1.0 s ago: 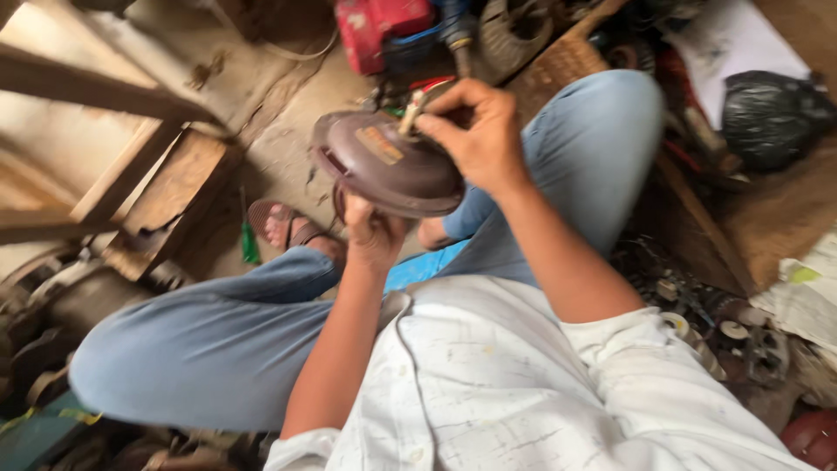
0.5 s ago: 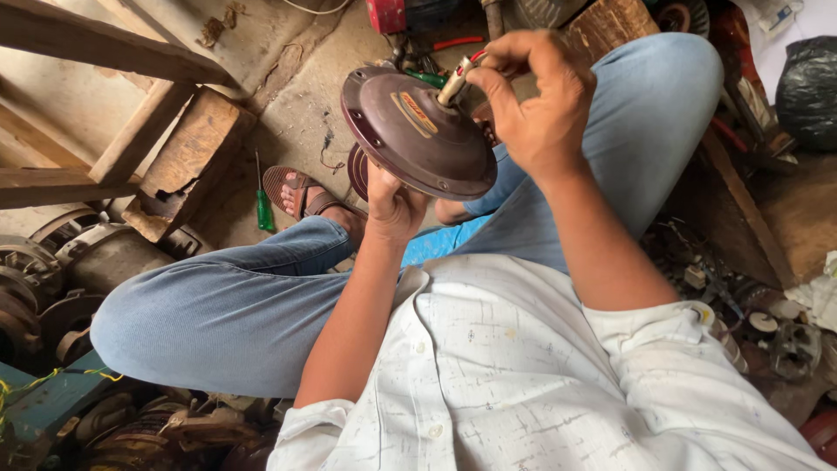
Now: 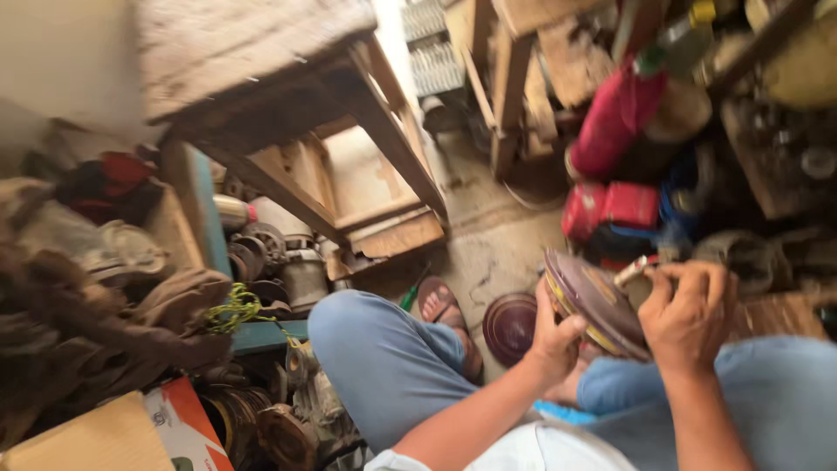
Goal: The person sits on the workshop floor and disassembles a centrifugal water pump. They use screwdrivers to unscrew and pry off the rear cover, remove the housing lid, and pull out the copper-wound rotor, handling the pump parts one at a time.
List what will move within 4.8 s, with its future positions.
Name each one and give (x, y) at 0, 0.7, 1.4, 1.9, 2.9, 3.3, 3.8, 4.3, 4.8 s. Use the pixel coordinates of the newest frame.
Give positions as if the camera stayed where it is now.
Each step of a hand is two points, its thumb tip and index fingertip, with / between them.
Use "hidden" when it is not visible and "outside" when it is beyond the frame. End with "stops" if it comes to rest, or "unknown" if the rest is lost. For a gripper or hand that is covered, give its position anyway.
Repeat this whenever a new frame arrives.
maroon round motor housing cover: (595, 305) (587, 303) (599, 308) (590, 318) (545, 285) (544, 281) (574, 276) (580, 248) hidden
copper-wound rotor with shaft: (629, 273) (618, 277) (634, 282) (633, 301) (524, 302) (528, 286) (504, 257) (530, 280) (546, 281)
left hand: (578, 322)/(557, 267) (561, 312)/(571, 274) (574, 317)/(577, 273) (543, 314)/(580, 308) (552, 297)/(509, 272) (555, 309)/(507, 252) (452, 256)/(494, 238) (482, 261)/(543, 256) (501, 262)/(560, 267)
right hand: (656, 264)/(666, 276) (627, 284)/(639, 285) (659, 273)/(672, 276) (672, 278)/(677, 278) (564, 285)/(569, 280) (574, 278)/(578, 284) (598, 266)/(605, 274) (587, 251)/(591, 267) (589, 280)/(590, 285)

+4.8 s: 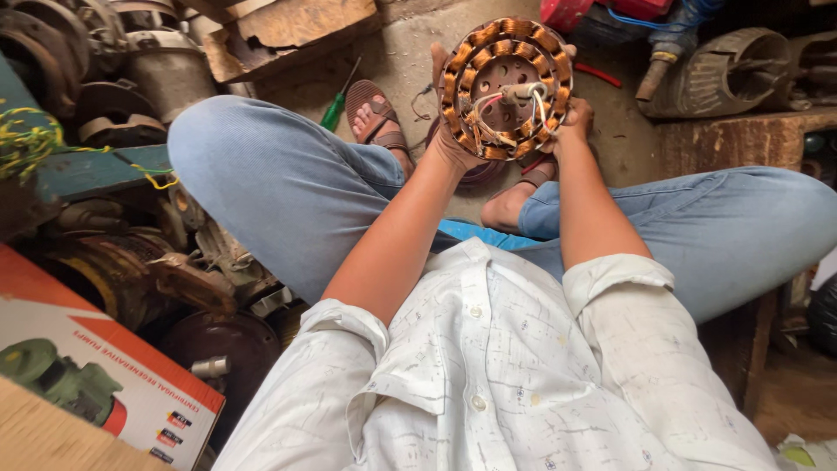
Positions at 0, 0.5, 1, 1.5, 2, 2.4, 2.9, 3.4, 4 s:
copper-wound rotor with shaft: (506, 89) (514, 84) (514, 96) (511, 100) (505, 106) (499, 107) (499, 113) (500, 118) (512, 120)
left hand: (450, 59)/(527, 70) (439, 62)/(529, 48) (443, 78)/(526, 63) (435, 84)/(514, 68) (456, 78)/(514, 75) (434, 82)/(510, 74) (449, 87)/(514, 81) (440, 90)/(526, 81) (452, 88)/(538, 98)
right hand: (552, 88)/(551, 95) (624, 50)/(621, 51) (528, 143)/(537, 125) (530, 139)/(545, 130) (517, 154)/(538, 150) (518, 142)/(544, 120) (555, 124)/(562, 118) (524, 147)/(531, 124) (541, 138)/(544, 131)

